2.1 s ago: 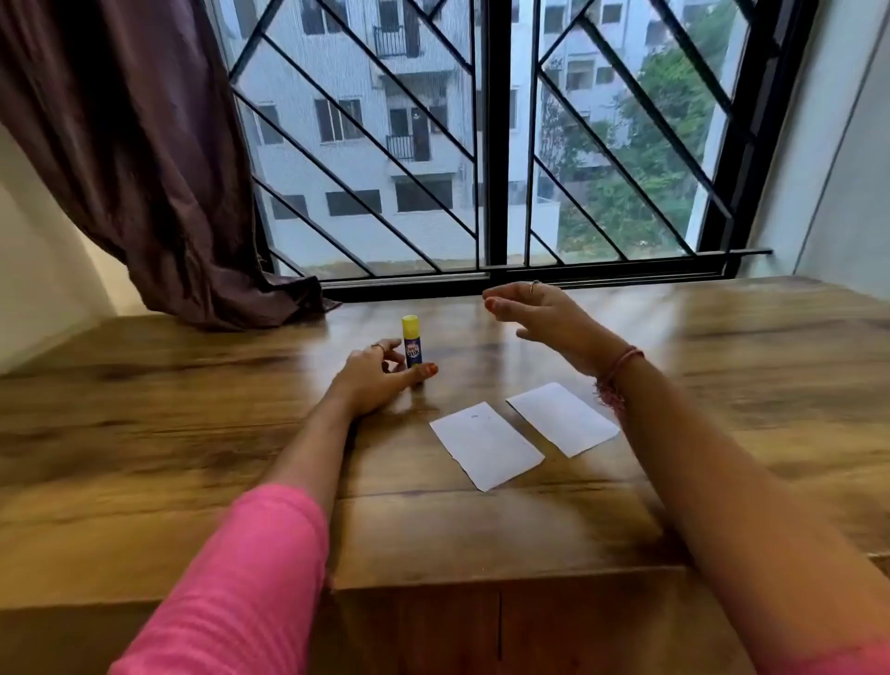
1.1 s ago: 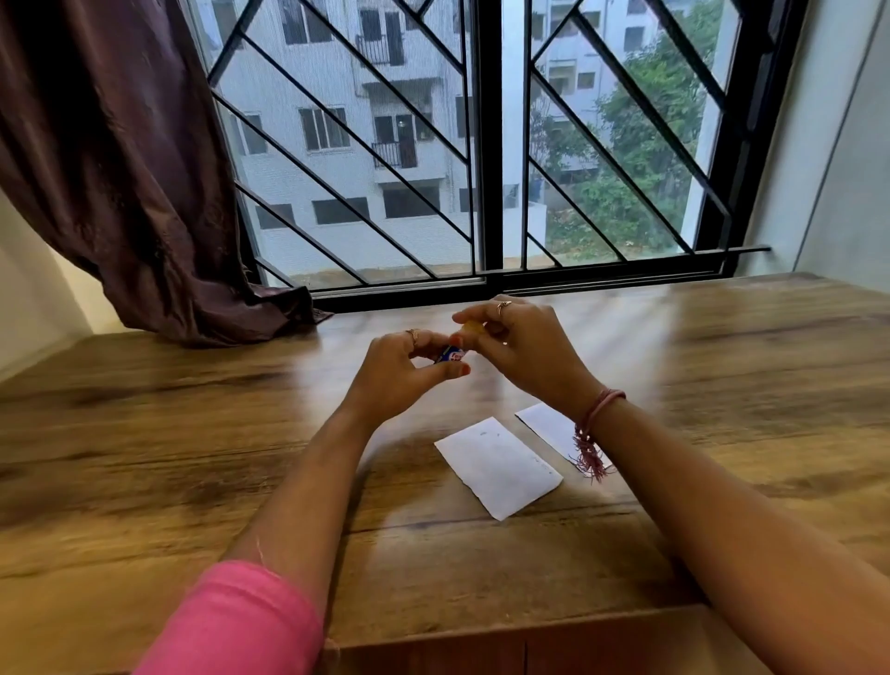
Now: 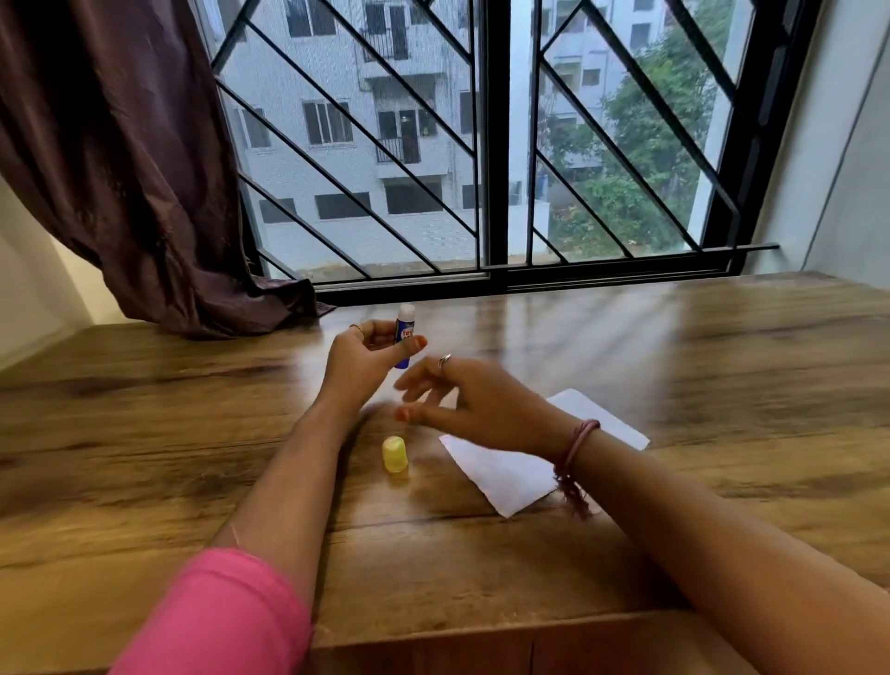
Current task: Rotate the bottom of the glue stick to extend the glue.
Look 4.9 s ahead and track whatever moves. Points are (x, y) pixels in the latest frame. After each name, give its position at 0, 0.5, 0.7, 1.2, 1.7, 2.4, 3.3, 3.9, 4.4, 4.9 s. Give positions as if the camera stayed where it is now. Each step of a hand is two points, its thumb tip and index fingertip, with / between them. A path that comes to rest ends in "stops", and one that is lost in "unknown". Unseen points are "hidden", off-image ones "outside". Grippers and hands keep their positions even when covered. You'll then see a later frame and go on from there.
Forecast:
blue glue stick: (405, 335) (443, 331) (446, 332) (443, 330) (444, 330) (449, 337) (451, 337) (452, 342) stops
left hand: (425, 341)/(405, 332) (463, 334)/(444, 327) (461, 340)/(450, 331) (461, 339)/(449, 331) (463, 336)/(447, 329) (471, 342)/(453, 339) (469, 344)/(451, 340) (470, 350)/(453, 344) (466, 346)/(452, 342) (473, 352)/(459, 347)
right hand: (399, 410)/(399, 384) (426, 373)/(450, 370) (431, 371)/(445, 373) (431, 369)/(430, 377) (436, 370)/(440, 375) (431, 375)/(455, 390) (441, 381)/(449, 386) (439, 386)/(449, 392) (437, 386)/(457, 382) (447, 383)/(453, 393)

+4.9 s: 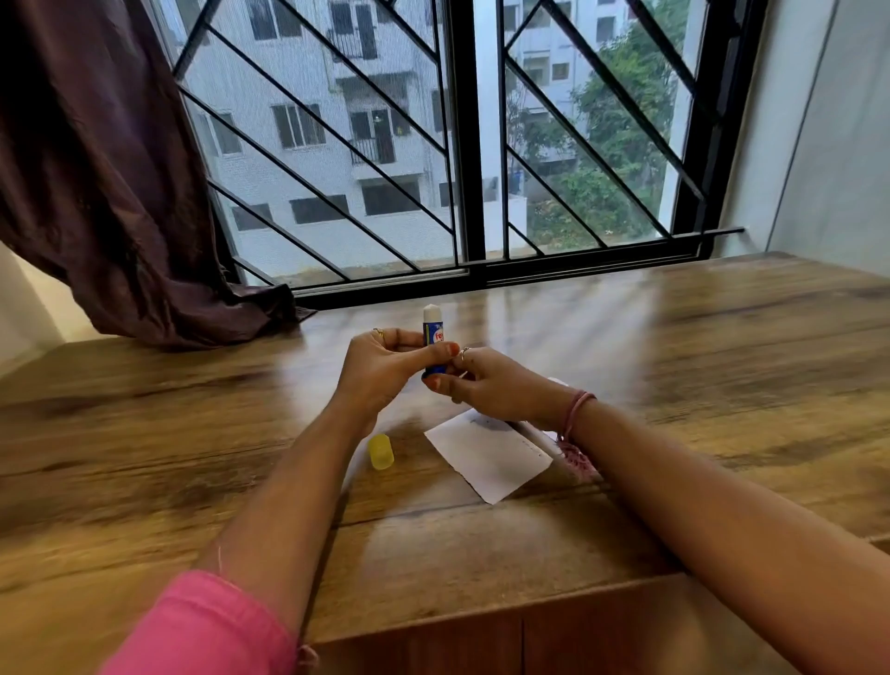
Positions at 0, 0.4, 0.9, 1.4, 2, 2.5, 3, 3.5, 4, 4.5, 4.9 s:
blue glue stick: (434, 341) (434, 338) (432, 338) (429, 334) (434, 335) (430, 336) (434, 334) (434, 334) (432, 332) (464, 306) (569, 375)
left hand: (453, 347)/(439, 342) (451, 342)/(437, 337) (449, 341)/(435, 337) (444, 338)/(434, 331) (448, 338)/(436, 333) (446, 337)/(434, 332) (453, 341)/(441, 333) (452, 342)/(440, 335) (453, 341)/(441, 332) (441, 377)/(422, 352) (463, 402)/(477, 407)
right hand: (429, 378)/(436, 388) (420, 376)/(433, 377) (420, 384)/(429, 357) (435, 378)/(433, 349) (427, 383)/(433, 353) (422, 384)/(427, 343) (436, 381)/(433, 347) (440, 380)/(429, 355) (429, 375)/(429, 333) (464, 332)/(467, 299) (595, 379)/(566, 369)

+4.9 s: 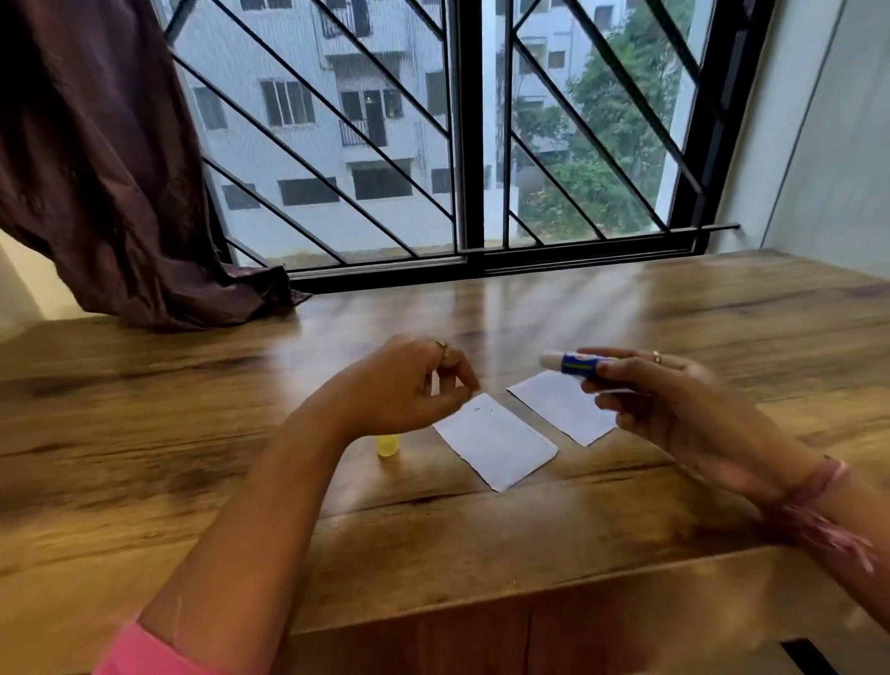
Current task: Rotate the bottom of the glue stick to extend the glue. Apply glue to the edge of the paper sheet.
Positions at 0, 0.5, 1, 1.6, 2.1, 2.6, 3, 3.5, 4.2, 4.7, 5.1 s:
blue glue stick: (580, 365) (615, 394) (612, 417) (581, 437) (578, 442) (577, 441) (583, 438) (584, 431) (583, 420) (583, 413) (584, 411)
white paper sheet with small marks: (495, 441) (496, 441) (497, 471) (486, 471) stops
left hand: (472, 389)/(485, 395) (447, 437)/(488, 442) (484, 509)/(510, 467) (512, 535)/(538, 469) (507, 523)/(536, 464) (511, 537)/(533, 467) (513, 536)/(535, 469) (512, 537)/(535, 470) (511, 540)/(536, 470) (509, 537)/(535, 471) (507, 530)/(533, 472)
right hand: (607, 369)/(575, 359) (604, 411)/(588, 392) (588, 423)/(588, 426) (558, 441)/(561, 456) (552, 450)/(556, 457) (552, 450)/(554, 454) (555, 445)/(565, 455) (555, 439)/(568, 447) (559, 429)/(570, 435) (557, 417)/(566, 423) (560, 414)/(566, 419)

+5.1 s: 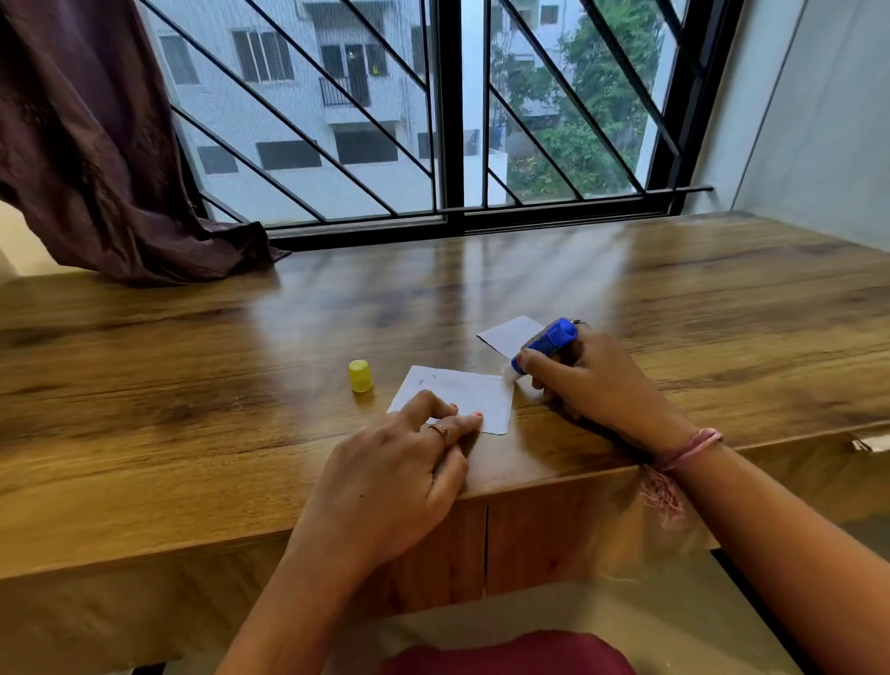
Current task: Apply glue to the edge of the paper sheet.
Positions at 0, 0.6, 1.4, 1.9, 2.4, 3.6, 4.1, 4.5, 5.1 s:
blue glue stick: (542, 348) (590, 353) (564, 376) (530, 402) (527, 391) (531, 379) (534, 368) (531, 363) (530, 354)
white paper sheet with small marks: (452, 398) (473, 406) (457, 421) stops
left hand: (464, 442)/(493, 399) (431, 435)/(461, 437) (448, 425)/(455, 394) stops
right hand: (520, 350)/(527, 356) (569, 350)/(555, 351) (546, 375)/(549, 389) (512, 409)/(509, 416) (503, 399)/(506, 401) (511, 379)/(516, 392) (511, 371)/(517, 381) (513, 370)/(516, 376) (512, 357)/(518, 365)

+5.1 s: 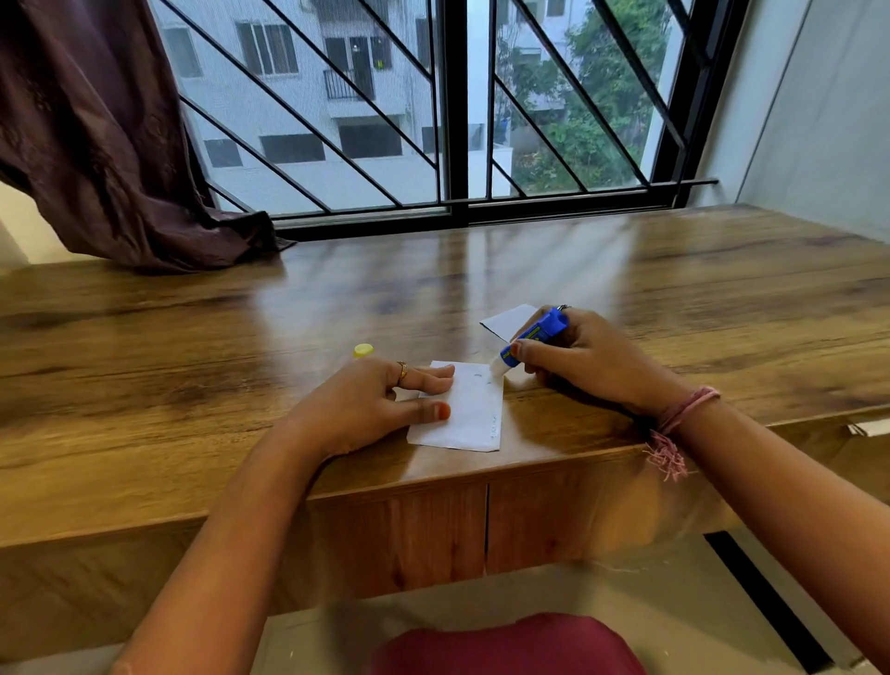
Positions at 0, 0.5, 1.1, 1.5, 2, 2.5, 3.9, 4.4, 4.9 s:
blue glue stick: (531, 340) (536, 332) (559, 318) (557, 321) (544, 340) (533, 348) (517, 363) (516, 357) (520, 352)
white paper sheet with small marks: (458, 405) (457, 405) (451, 407) (456, 407) (426, 406) stops
left hand: (449, 408)/(457, 379) (449, 411)/(461, 389) (438, 362)/(438, 357) (466, 398)/(442, 369) (429, 401)/(455, 374) (435, 396)/(429, 382) stops
right hand: (514, 342)/(519, 349) (520, 336)/(521, 340) (543, 315)/(538, 321) (543, 317)/(534, 326) (530, 341)/(526, 345) (517, 355)/(509, 350) (498, 365)/(499, 371) (496, 360)/(497, 365) (501, 353)/(502, 358)

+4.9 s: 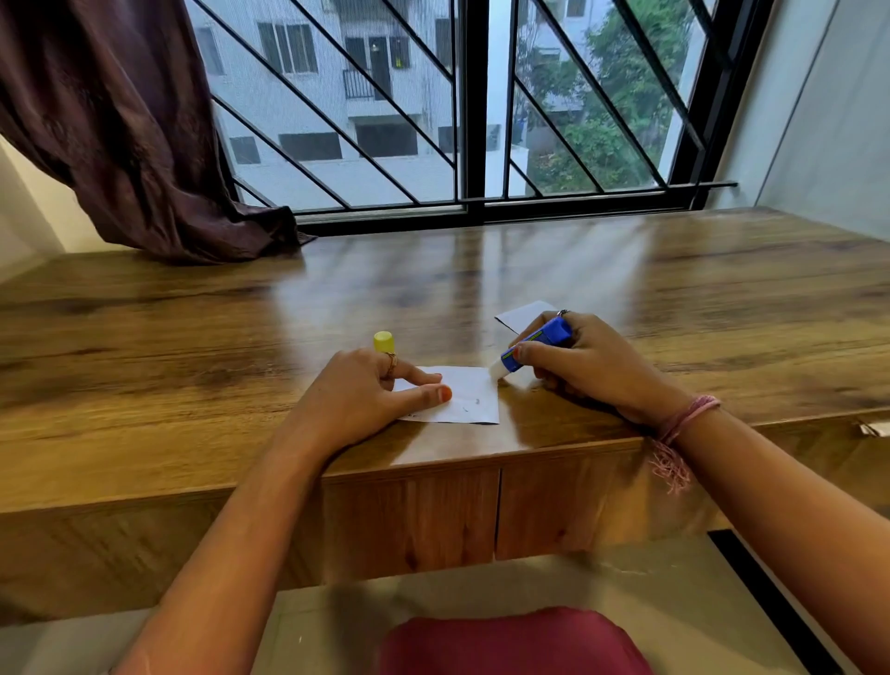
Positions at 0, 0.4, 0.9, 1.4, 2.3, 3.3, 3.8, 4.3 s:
blue glue stick: (534, 345) (533, 345) (538, 336) (560, 317) (539, 352) (532, 387) (528, 372) (528, 360)
left hand: (450, 383)/(444, 374) (450, 382)/(443, 372) (451, 384)/(445, 373) (453, 395)/(469, 386) (471, 402)/(471, 375) stops
right hand: (515, 345)/(516, 351) (513, 345)/(515, 348) (520, 335)/(520, 340) (550, 311)/(543, 315) (525, 354)/(519, 353) (515, 390)/(508, 392) (510, 379)/(509, 381) (509, 366)/(512, 366)

